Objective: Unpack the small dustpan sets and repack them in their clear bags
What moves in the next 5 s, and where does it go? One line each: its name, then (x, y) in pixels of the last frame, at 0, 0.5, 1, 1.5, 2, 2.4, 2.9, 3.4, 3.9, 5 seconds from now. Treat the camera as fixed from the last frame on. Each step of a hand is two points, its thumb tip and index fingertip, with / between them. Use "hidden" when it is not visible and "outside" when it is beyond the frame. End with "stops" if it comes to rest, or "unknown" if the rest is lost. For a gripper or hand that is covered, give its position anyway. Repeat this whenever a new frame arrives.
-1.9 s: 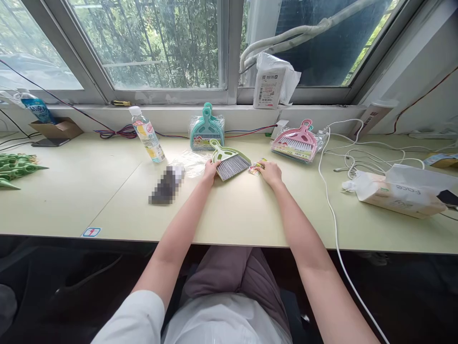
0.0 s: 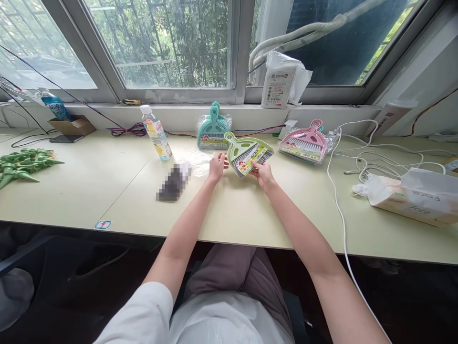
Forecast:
green dustpan and brush set: (247, 154) (255, 156) (250, 158) (243, 166) (237, 163) (243, 154) (244, 149) (241, 147) (252, 146) (254, 146)
green set's paper label: (251, 160) (258, 160) (254, 162) (251, 166) (243, 166) (249, 159) (248, 155) (249, 155) (258, 155) (258, 155)
green set's clear plastic bag: (198, 165) (220, 155) (217, 155) (209, 149) (211, 141) (214, 133) (237, 136) (234, 135) (252, 139) (255, 142)
left hand: (225, 155)/(228, 154) (222, 167)/(229, 173) (223, 165)/(220, 160) (208, 158)/(209, 159) (218, 156)/(219, 156) (214, 148)/(206, 145) (226, 151)/(234, 152) (227, 151)/(233, 151) (248, 161)/(244, 151) (242, 155)/(236, 151)
right hand: (250, 161)/(253, 160) (258, 161)/(260, 160) (256, 163)/(257, 161) (251, 169)/(251, 165) (243, 167)/(243, 164) (247, 161)/(249, 159) (245, 158)/(247, 157) (247, 158)/(249, 154) (257, 157)/(261, 158) (256, 158)/(262, 157)

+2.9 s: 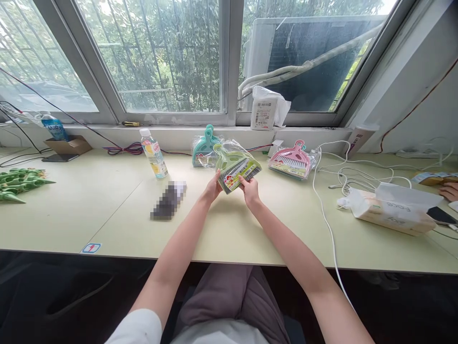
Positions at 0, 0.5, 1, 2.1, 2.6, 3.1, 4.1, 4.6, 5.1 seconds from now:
green dustpan and brush set: (236, 167) (233, 166) (244, 165) (246, 165) (251, 163) (228, 171) (234, 175) (243, 166) (284, 160)
green set's paper label: (240, 174) (241, 174) (249, 174) (249, 174) (255, 173) (232, 178) (237, 183) (244, 176) (281, 169)
green set's clear plastic bag: (229, 158) (225, 158) (242, 161) (244, 163) (251, 164) (228, 173) (234, 176) (243, 168) (283, 161)
left hand: (220, 170)/(227, 170) (221, 169)/(226, 169) (241, 179)/(236, 169) (234, 173)/(230, 169) (242, 180)/(246, 181) (223, 178)/(222, 174) (231, 189)/(231, 182) (236, 184)/(230, 169) (224, 173)/(222, 171)
right hand: (238, 176)/(240, 175) (239, 176)/(241, 172) (249, 175)/(253, 176) (248, 175)/(254, 175) (254, 176)/(259, 173) (255, 173)/(253, 172) (253, 177)/(255, 175) (257, 173)/(260, 170) (298, 167)/(301, 167)

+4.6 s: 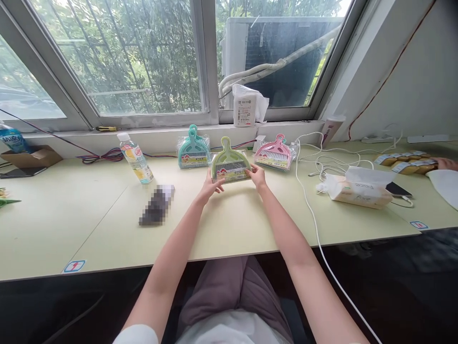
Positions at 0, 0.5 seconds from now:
green dustpan and brush set: (230, 163) (267, 155)
green set's paper label: (231, 173) (265, 163)
green set's clear plastic bag: (230, 165) (267, 155)
left hand: (224, 181)/(217, 168) (212, 171)/(210, 170)
right hand: (243, 169)/(246, 165) (280, 160)/(283, 160)

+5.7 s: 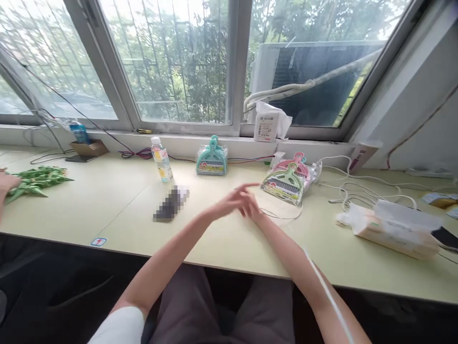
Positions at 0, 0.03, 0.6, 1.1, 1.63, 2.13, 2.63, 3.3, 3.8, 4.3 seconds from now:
teal dustpan: (212, 159) (212, 159) (212, 159) (208, 168) (241, 189) (224, 177) (238, 182) (234, 185) (240, 184) (236, 188)
teal hand brush: (212, 161) (212, 161) (212, 161) (208, 170) (241, 190) (224, 178) (238, 183) (234, 186) (241, 185) (238, 190)
teal set's paper label: (210, 168) (210, 168) (210, 168) (227, 181) (243, 195) (229, 181) (243, 190) (241, 192) (248, 190) hidden
teal set's clear plastic bag: (212, 161) (212, 161) (212, 161) (207, 169) (240, 190) (224, 177) (238, 181) (230, 176) (216, 177) (203, 178)
left hand: (251, 206)/(255, 193) (240, 194)/(241, 182) (203, 173)/(197, 168) (214, 172)/(215, 171) (227, 181)/(235, 188) (221, 178)/(224, 178) (234, 183)/(236, 181) (214, 171)/(222, 177) unknown

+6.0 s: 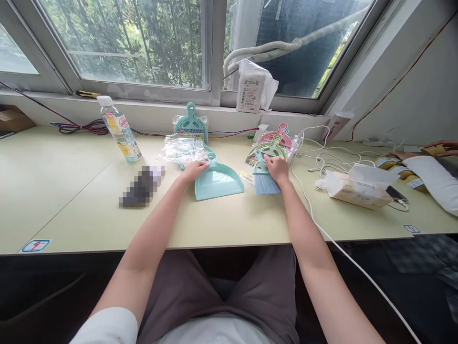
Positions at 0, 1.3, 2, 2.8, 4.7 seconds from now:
teal dustpan: (217, 181) (214, 179) (234, 193) (230, 193) (221, 165)
teal hand brush: (264, 177) (247, 177) (234, 194) (230, 192) (221, 167)
teal set's paper label: (248, 178) hidden hidden hidden (262, 188)
left hand: (208, 162)/(206, 168) (208, 167)/(208, 169) (229, 175)/(234, 172) (228, 178)/(229, 177) (212, 163)/(213, 161)
right hand: (264, 158)/(264, 169) (253, 167)/(254, 171) (234, 173)/(233, 164) (230, 177)/(230, 177) (247, 182)/(245, 179)

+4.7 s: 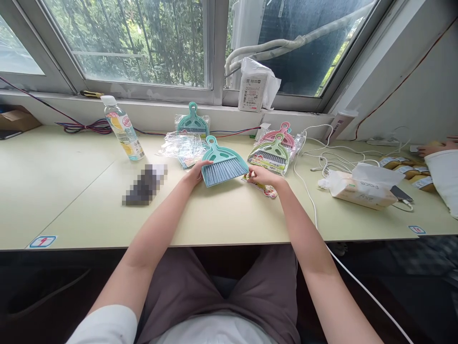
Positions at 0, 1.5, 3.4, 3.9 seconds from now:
teal hand brush: (222, 166) (221, 165) (226, 158) (230, 161)
teal set's paper label: (263, 187) (260, 190) (229, 160) (233, 165)
left hand: (213, 162)/(215, 160) (213, 161)/(214, 160) (223, 164)/(215, 151) (228, 169)/(221, 154)
right hand: (248, 181)/(246, 178) (246, 179)/(244, 176) (241, 159)/(241, 157) (236, 164)/(238, 160)

